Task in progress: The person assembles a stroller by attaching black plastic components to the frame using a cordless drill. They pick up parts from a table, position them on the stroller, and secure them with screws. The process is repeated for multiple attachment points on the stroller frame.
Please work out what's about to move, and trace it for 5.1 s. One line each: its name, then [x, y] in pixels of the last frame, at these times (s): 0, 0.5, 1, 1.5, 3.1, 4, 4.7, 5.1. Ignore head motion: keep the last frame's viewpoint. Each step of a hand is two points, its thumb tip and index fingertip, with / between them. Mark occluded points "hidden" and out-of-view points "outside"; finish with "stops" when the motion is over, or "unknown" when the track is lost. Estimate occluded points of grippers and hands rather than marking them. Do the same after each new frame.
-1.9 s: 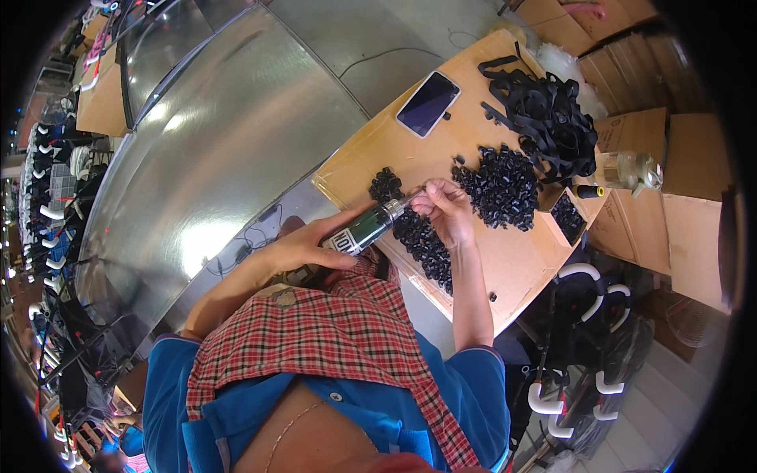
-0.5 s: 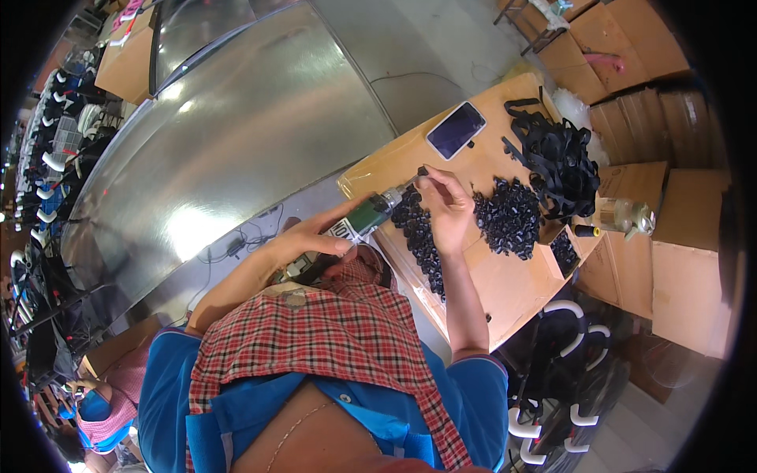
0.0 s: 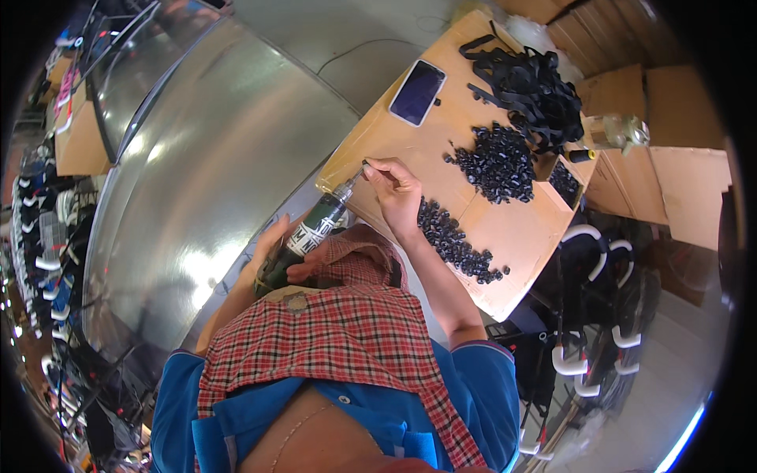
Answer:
green electric drill: [310, 231] [242, 196] [216, 191] stops
small black plastic cap: [365, 162] [382, 143] stops
small black plastic cap: hidden hidden hidden [459, 198] [473, 181] [462, 206] [444, 213] [437, 217]
left hand: [286, 211]/[329, 206] [248, 185]/[235, 168] [299, 138]/[295, 119] [444, 144]/[445, 142] [402, 166]/[402, 159] [460, 190]/[458, 186] [441, 215]/[444, 211] [435, 222]/[432, 215]
right hand: [368, 171]/[368, 164] [386, 161]/[388, 147] [450, 170]/[453, 161] [462, 199]/[461, 194] [474, 186]/[476, 180] [459, 210]/[462, 206] [439, 218]/[439, 211] [436, 224]/[436, 215]

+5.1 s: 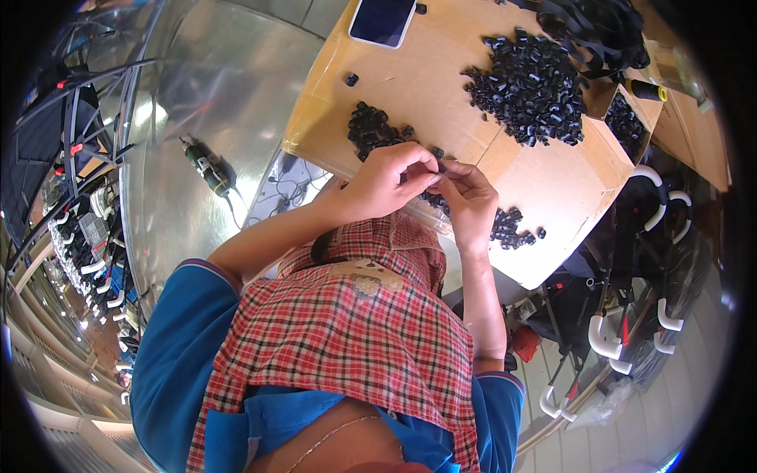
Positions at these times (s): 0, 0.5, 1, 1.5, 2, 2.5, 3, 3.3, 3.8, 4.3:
small black plastic cap: [441, 168] [436, 172] [434, 178] [407, 126] [356, 94] stops
small black plastic cap: hidden hidden hidden hidden [524, 133] [481, 154] [430, 117] [397, 96] stops
small black plastic cap: hidden hidden hidden hidden hidden hidden hidden [529, 137] [483, 159] [450, 151]
left hand: [435, 179]/[431, 169] [432, 181]/[427, 172] [431, 185]/[426, 178] [408, 127]/[403, 121] [483, 120]/[483, 115] [470, 156]/[473, 150] [417, 100]/[414, 94] [476, 107]/[471, 101] [474, 163]/[475, 156] [446, 149]/[443, 141]
right hand: [441, 176]/[442, 163] [437, 181]/[437, 165] [430, 185]/[431, 168] [486, 155]/[490, 136] [521, 135]/[528, 134] [474, 159]/[477, 147] [522, 148]/[524, 136] [529, 145]/[531, 137] [476, 162]/[480, 150] [471, 172]/[472, 156]

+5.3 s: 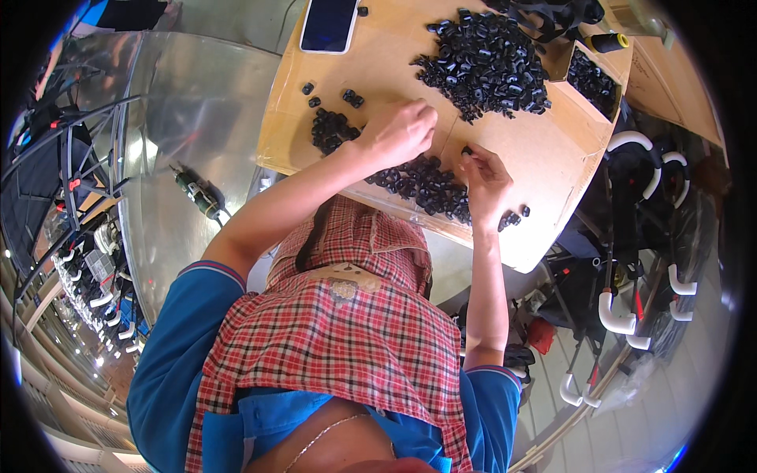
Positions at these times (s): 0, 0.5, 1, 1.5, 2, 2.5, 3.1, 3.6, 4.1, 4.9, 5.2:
small black plastic cap: [467, 151] [430, 151] [393, 130] [359, 112] [359, 112] hidden hidden hidden hidden hidden hidden
small black plastic cap: hidden hidden [479, 95] [469, 134] [427, 153] [386, 124] [338, 95] stops
small black plastic cap: hidden hidden hidden hidden hidden hidden [473, 98] [450, 128] [425, 145] [341, 104] [341, 104]
small black plastic cap: hidden hidden hidden hidden hidden hidden hidden hidden hidden [464, 91] [448, 127]
left hand: [428, 135]/[428, 130] [430, 155]/[430, 141] [422, 116]/[422, 101] [444, 133]/[444, 125] [423, 152]/[423, 145] [367, 104]/[361, 93] [423, 84]/[416, 80] [427, 97]/[426, 92] [422, 153]/[417, 140] [433, 87]/[429, 80] [427, 92]/[421, 87]
right hand: [466, 158]/[470, 147] [434, 164]/[433, 149] [483, 99]/[483, 90] [467, 139]/[471, 128] [428, 159]/[425, 144] [464, 95]/[465, 87] [475, 108]/[472, 93] [449, 135]/[452, 125] [425, 153]/[424, 138] [468, 100]/[466, 88] [450, 134]/[452, 122]

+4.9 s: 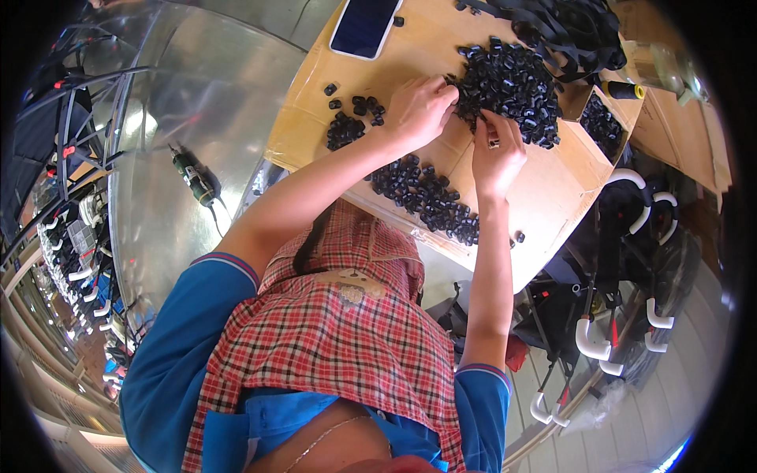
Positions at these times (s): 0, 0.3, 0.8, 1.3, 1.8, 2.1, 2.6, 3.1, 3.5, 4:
small black plastic cap: [480, 116] [459, 148] [452, 157] [413, 152] hidden hidden hidden hidden hidden hidden
small black plastic cap: hidden hidden hidden hidden hidden [513, 136] [448, 165] [371, 110] hidden hidden
left hand: [451, 106]/[448, 100] [444, 110]/[440, 105] [445, 165]/[448, 159] [410, 153]/[408, 145] [439, 124]/[439, 113] [456, 115]/[454, 112] [441, 164]/[442, 161] [367, 118]/[366, 109] [422, 96]/[420, 83] [450, 117]/[446, 110]
right hand: [482, 124]/[483, 113] [460, 154]/[464, 143] [449, 163]/[452, 149] [423, 171]/[424, 153] [517, 138]/[518, 129] [512, 143]/[516, 138] [447, 167]/[447, 153] [440, 141]/[442, 120] [481, 106]/[472, 89] [494, 133]/[493, 123]

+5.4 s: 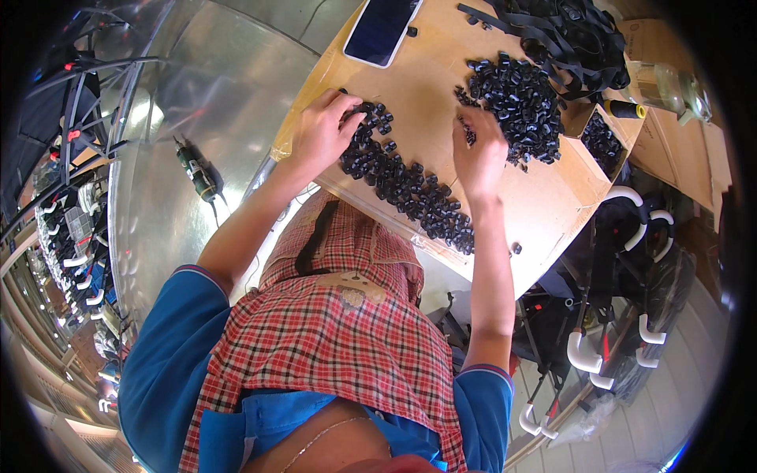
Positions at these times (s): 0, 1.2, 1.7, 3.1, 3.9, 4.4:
small black plastic cap: hidden [454, 181] [400, 162] hidden hidden hidden
small black plastic cap: hidden hidden hidden hidden [515, 150] [474, 176]
left hand: [366, 116]/[361, 107] [448, 188]/[446, 180] [400, 168]/[393, 159] [427, 193]/[429, 184] [454, 120]/[457, 113] [455, 129]/[452, 127]
right hand: [460, 122]/[460, 111] [450, 184]/[451, 169] [435, 190]/[438, 170] [432, 202]/[431, 185] [513, 157]/[517, 150] [471, 184]/[476, 174]

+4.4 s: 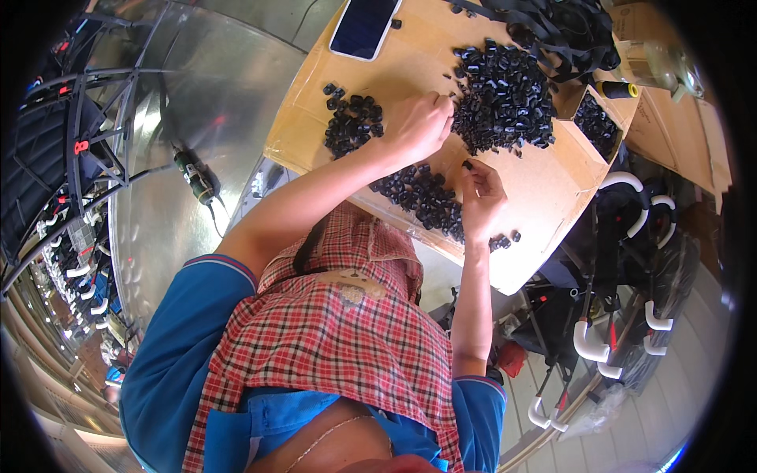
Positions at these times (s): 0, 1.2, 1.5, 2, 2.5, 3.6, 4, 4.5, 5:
small black plastic cap: [467, 164] [414, 200] [413, 189] hidden hidden hidden hidden hidden hidden
small black plastic cap: hidden hidden hidden hidden [485, 151] [418, 189] [403, 148] hidden hidden
small black plastic cap: hidden hidden hidden hidden hidden hidden hidden [497, 139] [443, 188]
left hand: [444, 118]/[442, 116] [408, 206]/[404, 198] [413, 196]/[409, 182] [431, 145]/[428, 131] [450, 126]/[448, 120] [410, 190]/[412, 183] [407, 158]/[404, 145] [456, 143]/[451, 134] [437, 195]/[435, 187]
right hand: [465, 172]/[469, 162] [412, 206]/[413, 190] [416, 204]/[415, 186] [492, 145]/[494, 134] [481, 156]/[488, 152] [415, 196]/[417, 182] [472, 162]/[474, 146] [495, 146]/[498, 142] [436, 195]/[442, 179]

